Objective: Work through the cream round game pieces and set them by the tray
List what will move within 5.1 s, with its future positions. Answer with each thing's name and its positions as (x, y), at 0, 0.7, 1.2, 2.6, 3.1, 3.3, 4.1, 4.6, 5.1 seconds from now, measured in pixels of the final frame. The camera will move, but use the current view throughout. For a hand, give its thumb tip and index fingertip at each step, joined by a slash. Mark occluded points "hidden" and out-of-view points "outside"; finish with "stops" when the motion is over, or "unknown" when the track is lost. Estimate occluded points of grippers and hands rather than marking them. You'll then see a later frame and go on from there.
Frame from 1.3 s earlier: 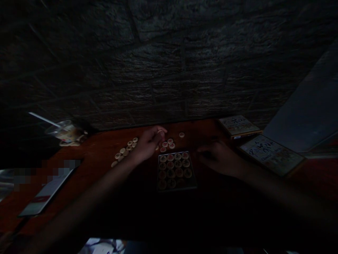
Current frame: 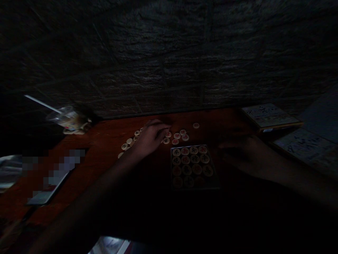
cream round game piece with red character: hidden (161, 135) (185, 138) (187, 139) (187, 139) (188, 140) (189, 139) (192, 140) (187, 137)
left hand: (168, 130)/(172, 129) (163, 136)/(169, 135) (188, 139)/(189, 131) (189, 141)/(190, 137) (191, 145)/(191, 135) (191, 146)/(192, 137) (194, 145)/(194, 136) (193, 150)/(195, 135) (187, 144)/(189, 131)
right hand: (218, 152)/(215, 158) (218, 152)/(213, 157) (216, 142)/(212, 146) (190, 140)/(186, 138) (190, 140)/(187, 139) (190, 141)/(187, 138) (187, 142)/(188, 140) (185, 143)/(187, 142) (186, 141)/(182, 134)

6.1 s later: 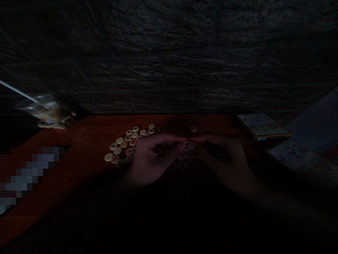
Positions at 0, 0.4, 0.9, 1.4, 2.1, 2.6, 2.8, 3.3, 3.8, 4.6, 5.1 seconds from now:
left hand: (186, 148)/(189, 141) (188, 149)/(189, 142) (188, 152)/(190, 146) (188, 150)/(188, 146) (187, 155)/(193, 143) (190, 147)/(189, 142) (191, 154)/(194, 141) (189, 150)/(189, 141) (187, 147)/(189, 134) (188, 149)/(191, 136) (190, 152)/(192, 141)
right hand: (187, 147)/(184, 143) (187, 148)/(183, 144) (187, 149)/(185, 150) (187, 150)/(184, 149) (184, 152)/(186, 148) (184, 149)/(184, 149) (183, 152)/(186, 146) (188, 153)/(188, 148) (190, 146)/(185, 143) (186, 148)/(189, 144) (186, 149)/(187, 150)

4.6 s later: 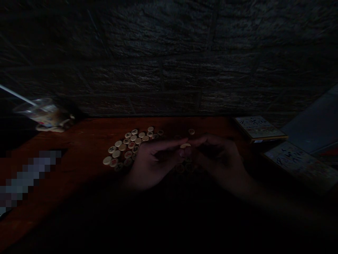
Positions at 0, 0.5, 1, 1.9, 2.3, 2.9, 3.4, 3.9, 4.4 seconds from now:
cream round game piece with red character: (185, 146) (184, 148) (183, 146) (185, 148) (184, 151) (185, 151) (186, 158) stops
left hand: (186, 152)/(189, 140) (188, 155)/(190, 144) (183, 144)/(184, 141) (186, 148)/(186, 144) (184, 147)/(186, 139) (183, 149)/(185, 138) (184, 153)/(188, 139) stops
right hand: (184, 152)/(187, 148) (184, 152)/(185, 153) (187, 151)/(185, 145) (185, 157)/(183, 147) (185, 151)/(182, 144) (182, 162)/(181, 147) (186, 156)/(183, 151) (184, 157)/(181, 151) (184, 163)/(181, 151)

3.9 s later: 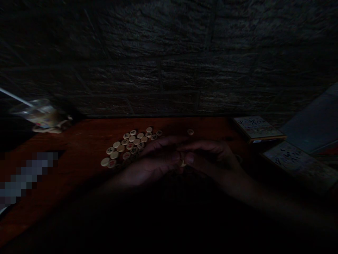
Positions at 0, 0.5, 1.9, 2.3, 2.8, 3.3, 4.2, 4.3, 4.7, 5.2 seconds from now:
cream round game piece with red character: (183, 159) (183, 158) (185, 159) (184, 156) (182, 158) (176, 152) (177, 139) (177, 139) (177, 141) (174, 139)
left hand: (181, 156)/(187, 139) (181, 155)/(187, 138) (183, 157)/(187, 139) (181, 153)/(186, 137) (181, 153)/(187, 138) (177, 151)/(183, 135) (180, 134)/(183, 131) (179, 135)/(183, 131) (179, 136)/(185, 131) (176, 133)/(181, 129)
right hand: (182, 159)/(179, 152) (182, 165)/(179, 152) (184, 166)/(179, 156) (182, 167)/(178, 150) (182, 161)/(178, 155) (176, 166)/(175, 151) (180, 144)/(177, 140) (181, 144)/(177, 139) (180, 144)/(178, 142) (179, 142)/(173, 136)

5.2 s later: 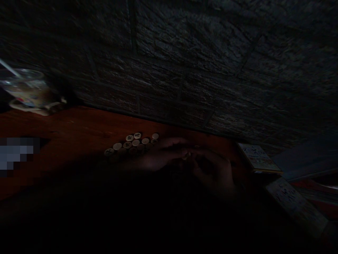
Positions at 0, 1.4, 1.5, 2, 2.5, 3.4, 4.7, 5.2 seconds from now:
left hand: (193, 152)/(195, 147) (191, 153)/(198, 146) (192, 153)/(198, 145) (193, 154)/(197, 153) stops
right hand: (190, 160)/(186, 153) (192, 159)/(187, 150) (191, 159)/(186, 153) (191, 160)/(192, 154) (191, 162)/(192, 154) (188, 161)/(191, 147) (187, 162)/(190, 148) (188, 162)/(190, 150)

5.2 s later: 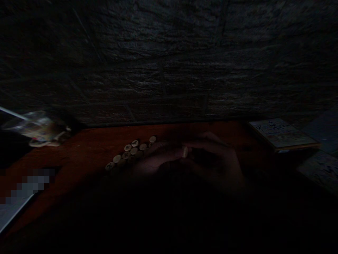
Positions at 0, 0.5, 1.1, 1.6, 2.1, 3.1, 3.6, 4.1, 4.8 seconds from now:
left hand: (187, 151)/(191, 150) (188, 153)/(192, 149) (189, 154)/(193, 149) (190, 153)/(194, 150) (189, 154)/(192, 149) (185, 146)/(189, 145) (190, 158)/(190, 144) (191, 162)/(190, 145) (186, 153)/(190, 144)
right hand: (185, 160)/(182, 146) (184, 161)/(182, 146) (185, 161)/(182, 145) (186, 161)/(182, 145) (185, 161)/(183, 148) (187, 150)/(185, 144) (182, 151)/(186, 157) (181, 153)/(184, 155) (183, 152)/(183, 154)

